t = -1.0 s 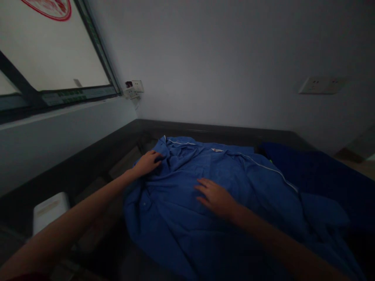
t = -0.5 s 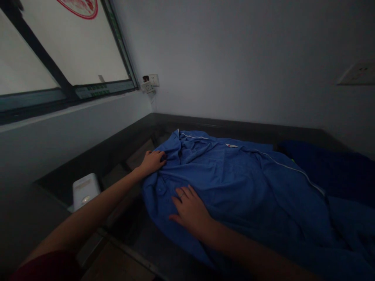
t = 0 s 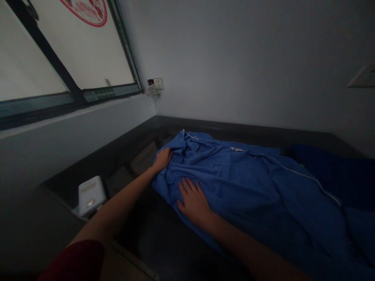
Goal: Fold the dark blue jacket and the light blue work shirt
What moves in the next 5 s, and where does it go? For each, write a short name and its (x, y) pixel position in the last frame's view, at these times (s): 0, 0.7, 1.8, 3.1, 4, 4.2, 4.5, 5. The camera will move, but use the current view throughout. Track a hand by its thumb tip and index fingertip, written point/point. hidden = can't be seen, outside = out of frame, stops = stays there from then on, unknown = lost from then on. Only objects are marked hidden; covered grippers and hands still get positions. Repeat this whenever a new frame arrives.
light blue work shirt: (243, 205) (243, 205) (242, 215) (236, 213) (229, 214) (229, 215) (232, 216) (226, 217)
left hand: (172, 154)/(172, 153) (153, 134)/(154, 135) (174, 156)/(177, 159) (155, 209)/(160, 202) (108, 237)/(132, 227) (134, 241)/(158, 241) (133, 250)/(154, 250) (147, 206)/(159, 201)
right hand: (177, 201)/(179, 184) (153, 218)/(143, 206) (196, 211)/(189, 209) (217, 194)/(215, 175) (217, 209)/(207, 202) (216, 212)/(209, 200) (217, 227)/(210, 207) (226, 221)/(215, 205)

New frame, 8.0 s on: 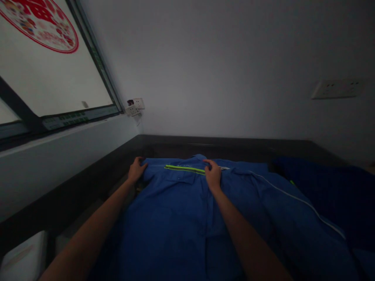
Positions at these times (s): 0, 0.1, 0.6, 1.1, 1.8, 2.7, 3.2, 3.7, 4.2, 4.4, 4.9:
light blue work shirt: (210, 225) (210, 225) (211, 222) (211, 225) (214, 229) (211, 219) (217, 217) (219, 216) (220, 223) (222, 224) (216, 254)
left hand: (147, 163)/(143, 158) (147, 167)/(144, 162) (157, 164)/(160, 159) (152, 157)/(151, 156) (149, 172)/(146, 165) (187, 199)/(193, 189) (212, 264)/(221, 228) (212, 264)/(222, 229) (214, 268)/(222, 232) (214, 273)/(223, 239) (211, 262)/(220, 241)
right hand: (208, 168)/(203, 161) (206, 171)/(202, 164) (205, 168)/(202, 166) (210, 170)/(206, 167) (207, 166)/(207, 161) (206, 156)/(205, 154) (207, 149)/(205, 149) (209, 150)/(207, 148) (206, 163)/(207, 162) (206, 162)/(208, 160) (213, 194)/(209, 188)

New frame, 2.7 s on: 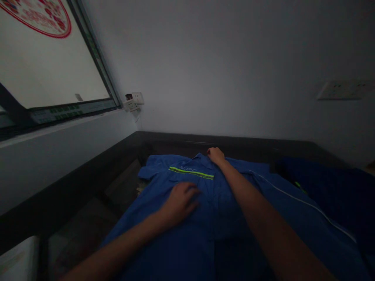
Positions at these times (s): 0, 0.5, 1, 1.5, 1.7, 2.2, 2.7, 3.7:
light blue work shirt: (214, 220) (221, 217) (222, 217) (223, 224) (226, 226) (226, 261) outside hidden
left hand: (192, 201)/(198, 191) (221, 272)/(230, 233) (222, 272)/(232, 234) (224, 276)/(232, 237) outside/(233, 244) (221, 270)/(229, 246) (220, 269)/(234, 254) (232, 256)/(245, 247)
right hand: (209, 155)/(207, 153) (210, 148)/(208, 148) (212, 150)/(210, 147) (209, 162)/(210, 162) (210, 162)/(211, 159) (221, 196)/(216, 190) outside unknown

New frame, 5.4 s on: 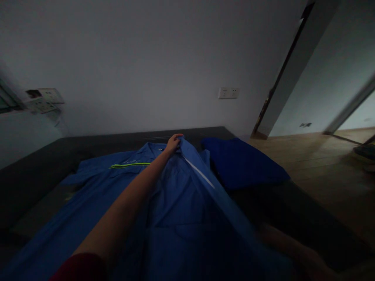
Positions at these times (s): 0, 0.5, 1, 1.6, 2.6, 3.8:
light blue work shirt: (152, 211) (150, 216) (150, 221) (140, 238) (139, 237) (140, 245)
left hand: (181, 142)/(183, 136) (163, 155)/(162, 154) (157, 156)/(157, 157) (141, 200)/(139, 203) (118, 221)/(117, 218) outside

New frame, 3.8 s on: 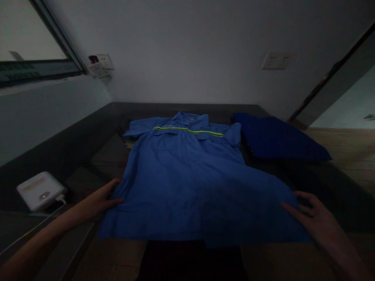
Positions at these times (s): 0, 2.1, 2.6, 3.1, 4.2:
right hand: (281, 201)/(290, 194) (274, 227)/(269, 220) (267, 230)/(266, 221) (279, 228)/(268, 221) (288, 204)/(281, 207)

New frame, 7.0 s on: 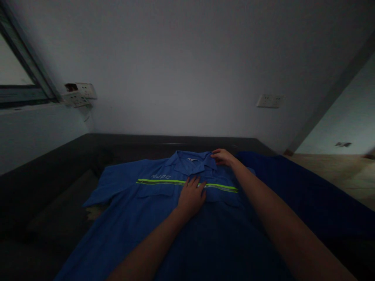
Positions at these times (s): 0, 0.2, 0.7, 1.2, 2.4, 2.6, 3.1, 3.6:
light blue work shirt: (185, 219) (183, 218) (185, 220) (185, 221) (187, 225) stops
right hand: (209, 157)/(211, 154) (206, 154)/(208, 152) (209, 146)/(209, 148) (209, 158)/(209, 153) (259, 157)/(260, 155) (273, 165)/(273, 166) (269, 181)/(270, 170) (283, 182)/(284, 177)

